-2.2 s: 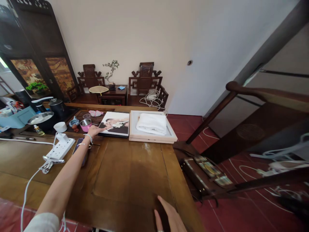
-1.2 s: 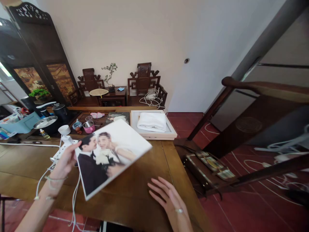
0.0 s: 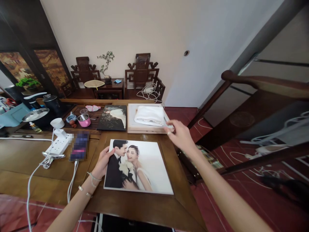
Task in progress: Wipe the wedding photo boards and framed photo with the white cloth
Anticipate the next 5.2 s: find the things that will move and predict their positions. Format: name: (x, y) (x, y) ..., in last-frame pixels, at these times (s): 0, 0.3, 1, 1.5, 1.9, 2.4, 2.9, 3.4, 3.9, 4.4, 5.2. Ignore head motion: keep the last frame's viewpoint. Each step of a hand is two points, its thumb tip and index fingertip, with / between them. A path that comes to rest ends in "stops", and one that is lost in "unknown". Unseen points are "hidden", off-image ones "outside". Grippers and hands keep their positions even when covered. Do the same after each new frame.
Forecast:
white cloth: (150, 115) (149, 116) (160, 108) (189, 153) (184, 165) (188, 164) (183, 145) (160, 152) (158, 157) (157, 157) (157, 153)
left hand: (118, 149)/(117, 147) (118, 148)/(118, 147) (120, 155)/(118, 147) (120, 155)/(119, 148) (120, 156)/(117, 151) (118, 155)/(114, 145) (123, 163)/(118, 150) (122, 164)/(118, 150) (120, 165)/(120, 154) stops
right hand: (166, 128)/(165, 125) (149, 109)/(150, 105) (160, 105)/(161, 97) (204, 161)/(191, 153) (189, 184)/(174, 179) (188, 158)/(193, 153) (188, 162)/(179, 166) (163, 166)/(150, 160) (159, 174)/(147, 168) (157, 172)/(146, 168) (155, 165)/(146, 159)

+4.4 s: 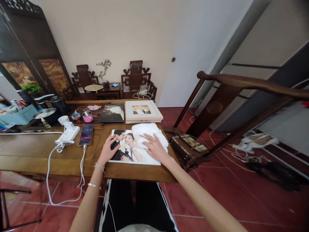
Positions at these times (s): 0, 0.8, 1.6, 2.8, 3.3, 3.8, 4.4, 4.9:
white cloth: (149, 137) (149, 134) (150, 134) (149, 134) (154, 150) (151, 138) (150, 136) (155, 156)
right hand: (150, 148)/(141, 146) (148, 144)/(142, 141) (148, 143)/(141, 140) (149, 143)/(142, 141) (158, 167)/(149, 168) (151, 150)/(143, 149) (151, 147)/(143, 146) (155, 173)/(149, 175)

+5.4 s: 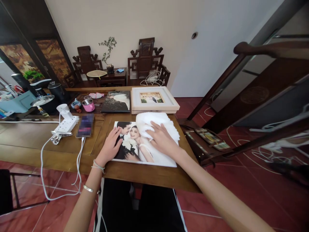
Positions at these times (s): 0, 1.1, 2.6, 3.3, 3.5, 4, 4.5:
white cloth: (156, 128) (151, 143) (147, 127) (161, 126) (162, 127) (168, 152) (165, 138)
right hand: (153, 138)/(144, 134) (144, 162)/(136, 158) (141, 136)/(133, 132) (158, 136)/(152, 134) (157, 138)/(152, 135) (172, 175)/(166, 179) (163, 154)/(155, 153)

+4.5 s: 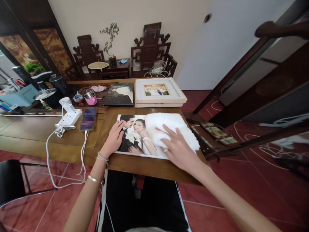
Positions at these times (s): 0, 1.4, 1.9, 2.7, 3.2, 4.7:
white cloth: (170, 131) (151, 124) (151, 147) (149, 147) (136, 118) (172, 131)
right hand: (167, 147)/(159, 146) (145, 134)/(137, 129) (147, 168)/(139, 167) (155, 170)/(143, 170) (127, 123)/(124, 123) (168, 150)/(161, 150)

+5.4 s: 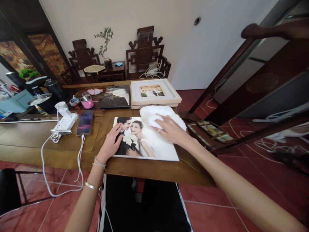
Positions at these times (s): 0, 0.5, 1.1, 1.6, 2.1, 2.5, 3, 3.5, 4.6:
white cloth: (162, 120) (170, 156) (160, 125) (161, 145) (154, 125) (154, 153) (147, 121) (150, 150) (168, 133)
right hand: (156, 128)/(152, 127) (176, 184)/(169, 189) (155, 136)/(149, 134) (158, 167)/(149, 166) (146, 136)/(141, 132) (153, 177)/(146, 177) (141, 129)/(134, 125) (145, 173)/(139, 172) (162, 146)/(156, 145)

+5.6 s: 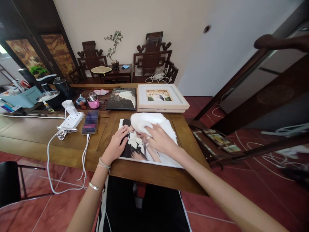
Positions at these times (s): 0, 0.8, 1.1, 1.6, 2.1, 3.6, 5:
white cloth: (153, 129) (171, 127) (173, 152) (170, 124) (175, 160) (167, 124) (163, 159)
right hand: (144, 134)/(139, 133) (164, 136)/(162, 137) (172, 174)/(170, 181) (161, 131)/(159, 131) (177, 188)/(175, 195) (159, 133)/(157, 132) (161, 184)/(156, 186)

